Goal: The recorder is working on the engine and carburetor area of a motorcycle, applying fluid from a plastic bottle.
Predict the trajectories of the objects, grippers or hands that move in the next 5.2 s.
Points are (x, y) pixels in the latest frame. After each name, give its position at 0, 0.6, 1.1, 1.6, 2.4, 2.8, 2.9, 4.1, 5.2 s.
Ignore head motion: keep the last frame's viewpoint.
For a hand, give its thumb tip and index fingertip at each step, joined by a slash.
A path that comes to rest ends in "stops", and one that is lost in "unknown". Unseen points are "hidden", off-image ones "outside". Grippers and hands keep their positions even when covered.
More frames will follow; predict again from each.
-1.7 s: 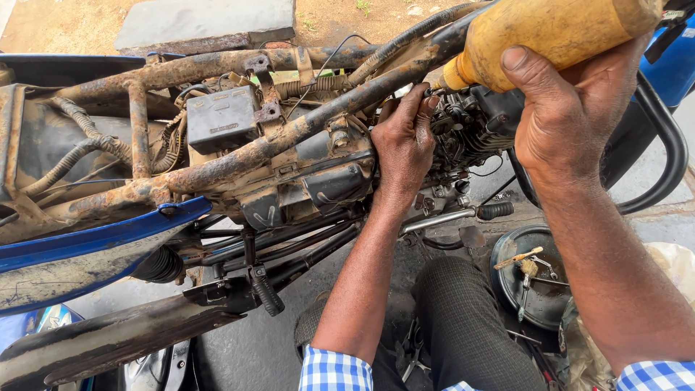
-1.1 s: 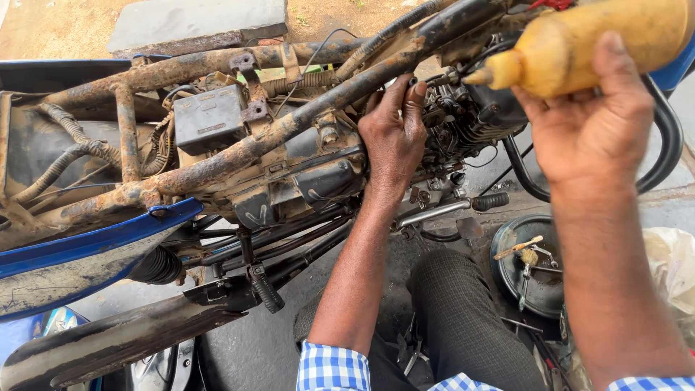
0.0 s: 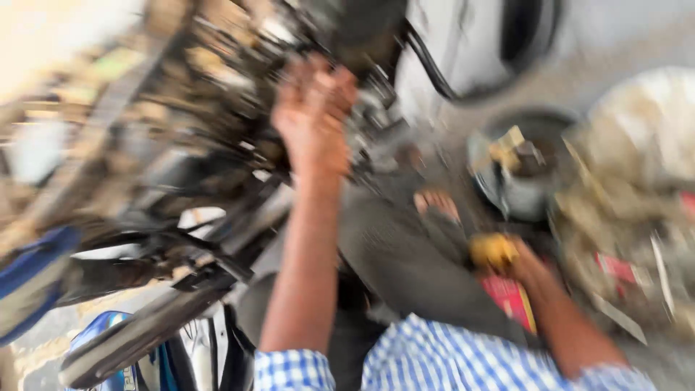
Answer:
yellow plastic squeeze bottle: (492, 252) (497, 240) (494, 235) stops
left hand: (323, 77)/(301, 55) (339, 73)/(311, 63) (307, 183)/(308, 169) (308, 200)/(312, 191) (309, 205)/(313, 193) (310, 206)/(315, 194) (310, 206)/(314, 194) (100, 103)/(100, 98) unknown
right hand: (502, 233)/(483, 240) (505, 230)/(488, 237) (543, 212)/(545, 218) (317, 36)/(313, 49) (309, 39)/(311, 55) (313, 54)/(316, 70) (310, 50)/(313, 65) (336, 36)/(336, 69) unknown

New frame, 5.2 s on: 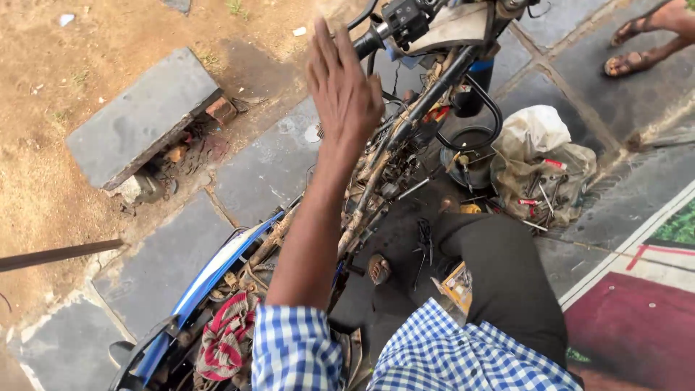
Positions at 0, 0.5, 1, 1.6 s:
stripped blue and black motorcycle: (369, 190) (376, 177) stops
left hand: (365, 78)/(334, 28) (380, 69)/(362, 19) (387, 59)/(363, 27) (372, 42)/(355, 32)

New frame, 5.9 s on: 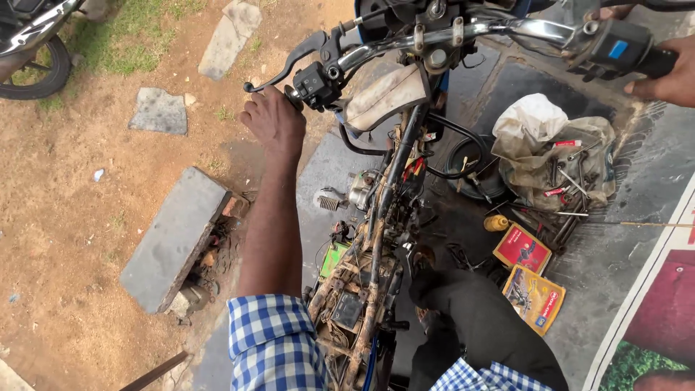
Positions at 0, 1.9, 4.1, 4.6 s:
left hand: (291, 104)/(274, 102) (316, 101)/(281, 68) (320, 99)/(285, 69) (321, 95)/(284, 74)
right hand: (633, 79)/(649, 64) (623, 143)/(640, 132) (638, 142)/(654, 139) (630, 142)/(630, 126)

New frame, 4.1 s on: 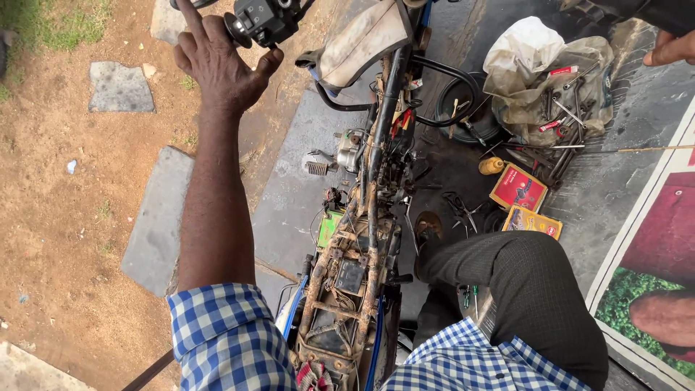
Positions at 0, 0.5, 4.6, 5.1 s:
left hand: (279, 59)/(230, 25) (279, 54)/(230, 32) (276, 62)/(230, 45) (278, 54)/(227, 26)
right hand: (643, 65)/(661, 59) (634, 67)/(635, 47) unknown

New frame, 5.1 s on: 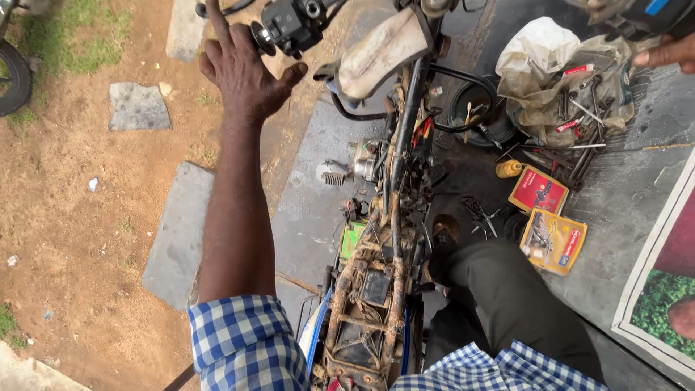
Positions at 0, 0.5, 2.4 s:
left hand: (302, 66)/(254, 43) (293, 63)/(241, 28) (294, 64)/(247, 21)

